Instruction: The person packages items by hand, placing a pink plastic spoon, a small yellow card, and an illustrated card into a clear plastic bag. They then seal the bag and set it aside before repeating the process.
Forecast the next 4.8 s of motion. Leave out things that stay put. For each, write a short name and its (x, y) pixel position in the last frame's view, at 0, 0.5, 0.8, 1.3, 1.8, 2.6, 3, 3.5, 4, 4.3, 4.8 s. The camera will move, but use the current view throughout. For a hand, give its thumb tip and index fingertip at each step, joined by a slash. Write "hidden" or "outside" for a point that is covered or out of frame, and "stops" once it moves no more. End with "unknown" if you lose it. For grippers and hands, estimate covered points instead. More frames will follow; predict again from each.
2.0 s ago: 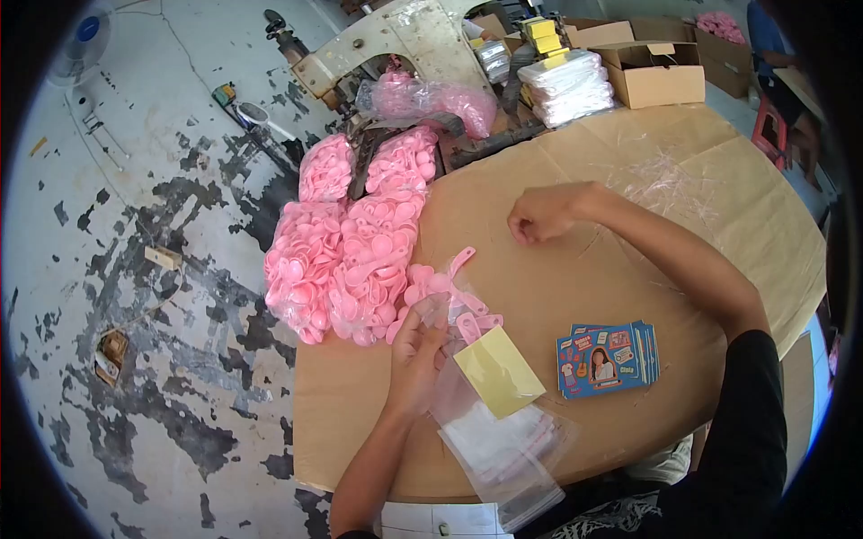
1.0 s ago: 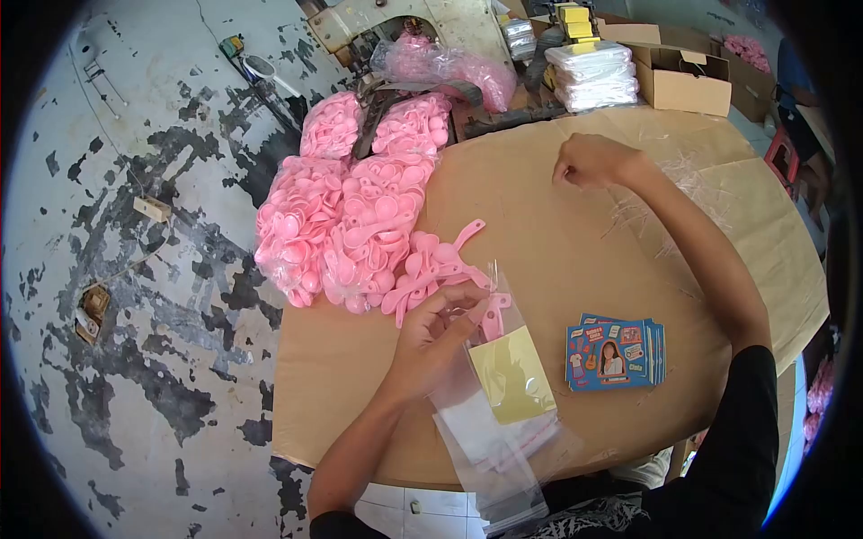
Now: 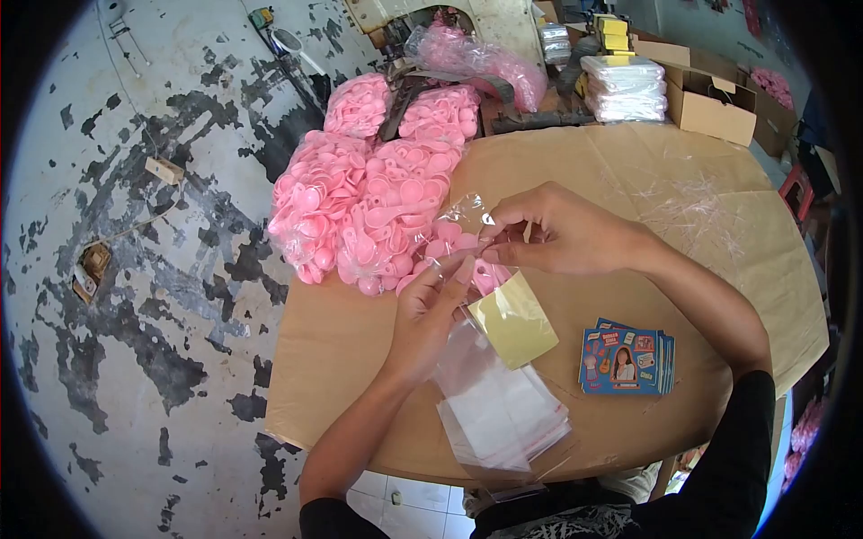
clear bag packed with card and pink spoon: (506, 305) (499, 328) (505, 329) (504, 300) (517, 295) (515, 299) (502, 278) (646, 345) hidden hidden hidden
clear plastic bag: hidden hidden hidden hidden hidden hidden hidden hidden (490, 408) (498, 402) (487, 387)
left hand: (461, 267)/(475, 254) (469, 273)/(483, 255) (474, 277)/(480, 252) (445, 271)/(457, 249) (452, 287)/(476, 276) (483, 305)/(471, 285) (469, 284)/(453, 254) (443, 346)/(444, 321) (460, 414)/(462, 393) (451, 371)/(455, 366) (442, 328)/(440, 321)
right hand: (499, 259)/(485, 249) (494, 283)/(485, 276) (496, 273)/(484, 267) (499, 247)/(468, 245) (524, 242)/(511, 255) (502, 240)/(493, 229) (506, 251)/(501, 239) (694, 309)/(695, 287) (766, 447)/(763, 443) (762, 427)/(757, 422) (759, 425)/(754, 420)

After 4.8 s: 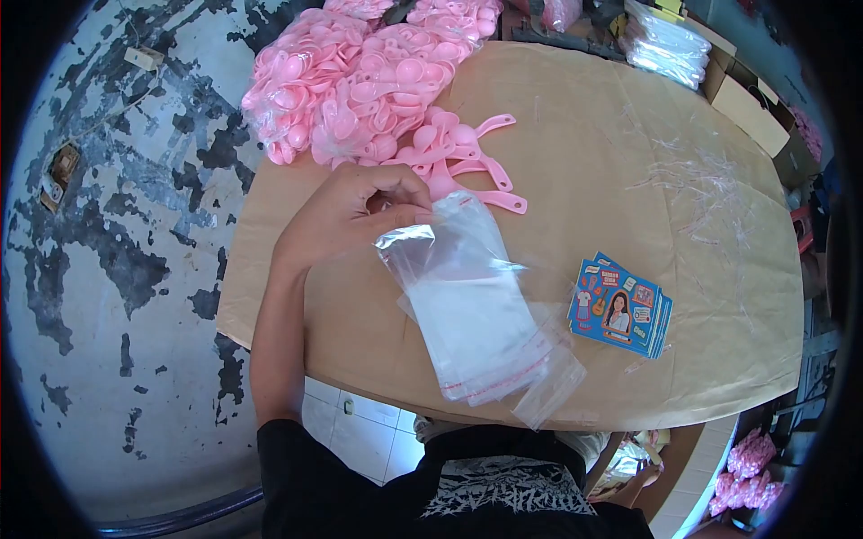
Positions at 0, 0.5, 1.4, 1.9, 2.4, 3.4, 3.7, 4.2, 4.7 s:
clear plastic bag: (465, 303) (465, 306) (463, 307) (471, 291) (472, 306) (486, 189) (466, 168) (393, 145) (420, 136)
illustrated card with yellow back: (615, 307) (615, 307) (615, 307) (615, 307) (615, 307) (615, 307) (607, 264) (568, 194) (542, 212)
left hand: (422, 221)/(421, 212) (428, 222)/(426, 214) (444, 230)/(447, 215) (437, 206)/(444, 197) (505, 229)/(528, 215) (489, 158)/(508, 158) (490, 154)/(504, 165) (443, 125)/(474, 128) (453, 142)/(488, 128)
right hand: (713, 427)/(710, 420) (716, 416)/(712, 408) (726, 399)/(721, 391) (776, 467)/(778, 458) (552, 318)/(535, 233) (650, 309)/(648, 270) (630, 281)/(642, 263) (573, 205)/(562, 205) (547, 226)/(540, 223)

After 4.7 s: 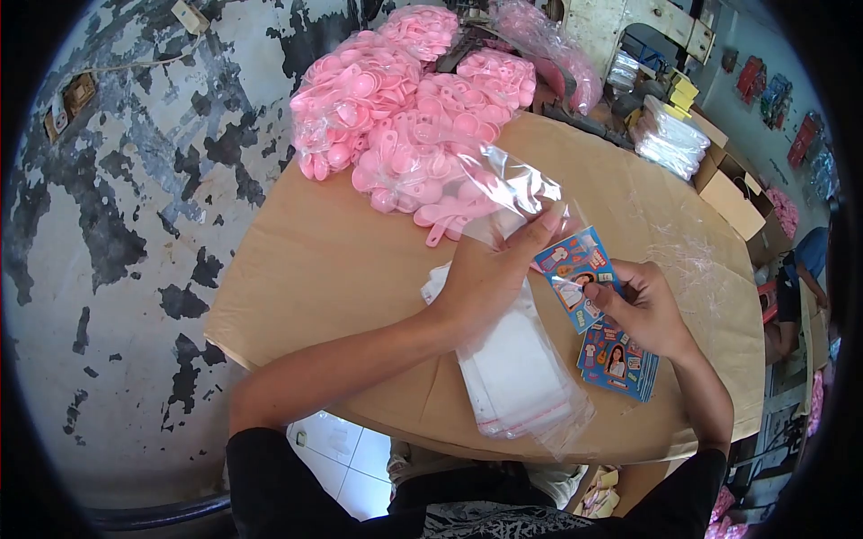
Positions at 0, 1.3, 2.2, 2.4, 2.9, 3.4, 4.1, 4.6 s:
clear plastic bag: (512, 195) (505, 155) (468, 149) (495, 164) (465, 140) (489, 162) (566, 192) (537, 165)
illustrated card with yellow back: (580, 276) (498, 156) (409, 138) (435, 151) (410, 135) (442, 158) (556, 197) (518, 205)
pink plastic spoon: (530, 259) (530, 259) (530, 259) (521, 254) (556, 153) (543, 178) (564, 211) (535, 180)
left hand: (553, 211)/(561, 202) (484, 128)/(495, 101) (458, 140)/(446, 104) (493, 159)/(485, 125) (468, 134)/(460, 105) (496, 157)/(492, 133) (543, 230)/(539, 165) (546, 217)/(554, 176)
right hand: (589, 288)/(579, 285) (507, 164)/(494, 172) (545, 212)/(537, 212) (537, 269)/(524, 249) (591, 167)/(587, 165) (590, 156)/(558, 182) (606, 163)/(603, 171) (619, 124)/(611, 83)

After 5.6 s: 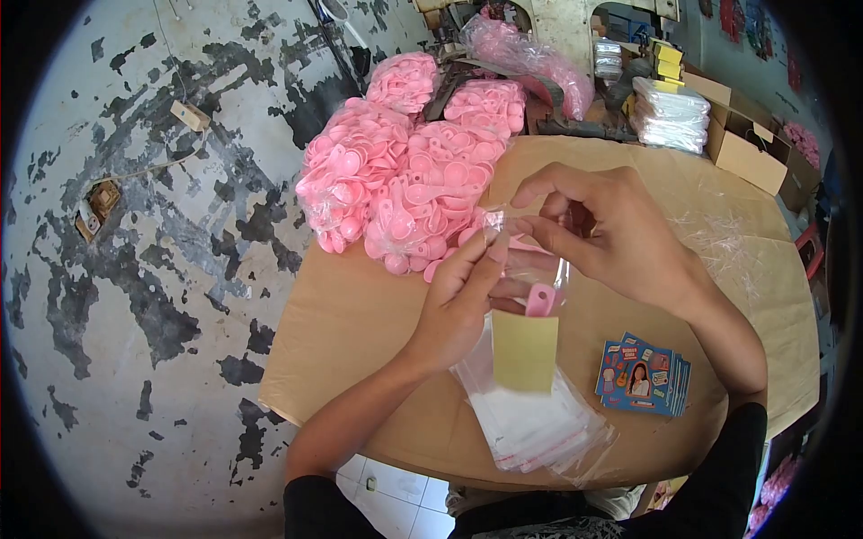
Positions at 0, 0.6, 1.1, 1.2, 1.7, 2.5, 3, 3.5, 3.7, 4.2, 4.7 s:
clear plastic bag: (526, 317) (525, 326) (524, 335) (523, 334) (520, 290) (514, 300) stops
illustrated card with yellow back: (525, 352) (523, 353) (518, 358) (518, 358) (520, 330) (513, 337) (507, 341) stops
pink plastic spoon: (538, 303) (540, 296) (541, 304) (540, 303) (531, 275) (529, 284) (527, 287) stops
left hand: (500, 246)/(530, 227) (509, 256)/(526, 239) (516, 270)/(526, 252) (518, 269)/(529, 244) (489, 242)/(505, 219) (488, 235)/(507, 223) (488, 233)/(512, 234) (500, 244)/(520, 246) stops
right hand: (541, 228)/(532, 206) (532, 239)/(527, 222) (544, 255)/(543, 229) (544, 247)/(544, 222) (659, 104)/(656, 115) (589, 190)/(567, 180) (628, 206)/(598, 175) (602, 211)/(593, 205) (616, 211)/(602, 214) (620, 199)/(600, 195) (606, 194)/(608, 190)

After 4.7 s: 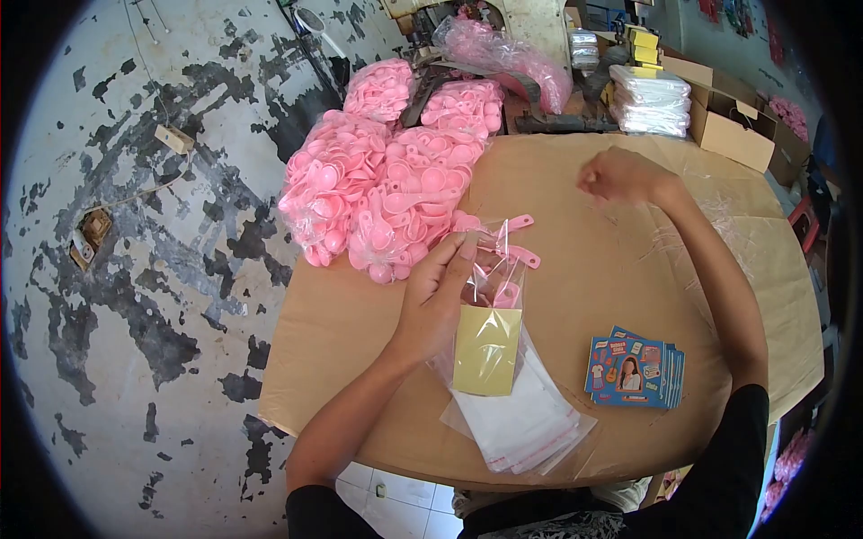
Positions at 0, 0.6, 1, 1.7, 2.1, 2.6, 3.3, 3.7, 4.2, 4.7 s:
clear plastic bag: (489, 310) (470, 305) (477, 291) (478, 298) (488, 283) (483, 290) (483, 294) (485, 301) (488, 296) (490, 287)
illustrated card with yellow back: (487, 350) (469, 336) (479, 308) (480, 313) (492, 296) (485, 300) (485, 305) (487, 312) (489, 313) (493, 298)
pink plastic spoon: (506, 296) (482, 284) (482, 256) (482, 262) (491, 247) (488, 250) (487, 251) (487, 255) (491, 251) hidden
left hand: (468, 244)/(495, 246) (439, 228)/(470, 221) (451, 227)/(471, 215) (478, 254)/(480, 218) (463, 247)/(474, 217) (458, 253)/(472, 234) (436, 261)/(464, 261) (462, 271)/(455, 266) (474, 271)/(458, 266) (454, 253)/(451, 242)
right hand: (585, 188)/(588, 183) (491, 268)/(488, 252) (493, 237)/(482, 235) (497, 247)/(477, 244) (504, 231)/(480, 224) (518, 237)/(491, 238) (529, 242)/(508, 253) (524, 241)/(506, 254) (496, 267)/(477, 241) (516, 249)/(494, 241)

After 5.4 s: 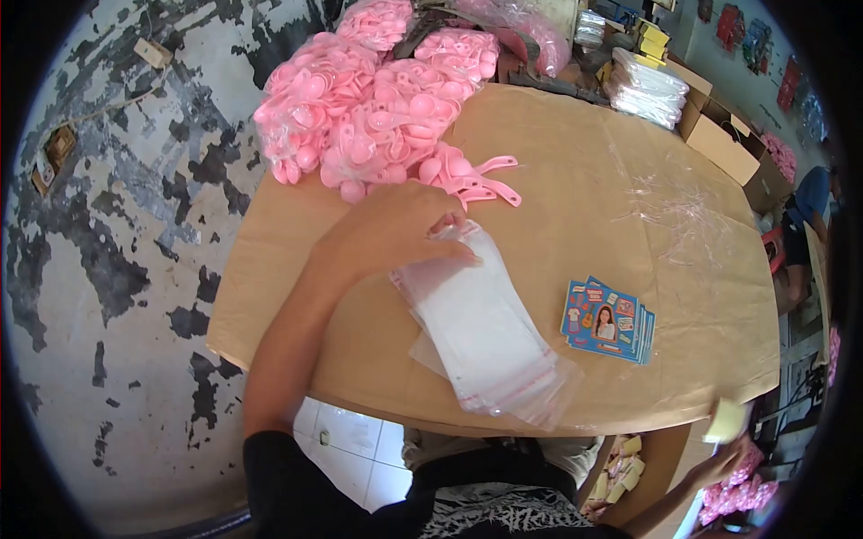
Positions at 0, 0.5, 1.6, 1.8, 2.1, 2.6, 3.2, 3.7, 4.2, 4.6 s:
clear plastic bag: (479, 321) (479, 321) (549, 252) (501, 263) (500, 216) (455, 207) (465, 199) (479, 190) (479, 152) (424, 171)
illustrated card with yellow back: (601, 319) (601, 319) (601, 319) (601, 319) (601, 318) (598, 251) (567, 231) (534, 221) (451, 143) (370, 165)
left hand: (466, 259)/(448, 229) (467, 251)/(453, 226) (472, 291)/(465, 269) (573, 254)/(554, 221) (504, 170)/(532, 175) (511, 209)/(508, 199) (521, 212)/(519, 203) (525, 201)/(537, 203) (426, 136)/(397, 63) (449, 171)/(425, 121)
right hand: (743, 446)/(747, 432) (750, 431)/(757, 423) (563, 204)/(559, 220) (564, 252)/(556, 260) (620, 329)/(616, 296) (615, 264)/(613, 265) (585, 250)/(578, 242) (569, 257)/(551, 249) (510, 170)/(495, 157) (441, 143)/(453, 170)

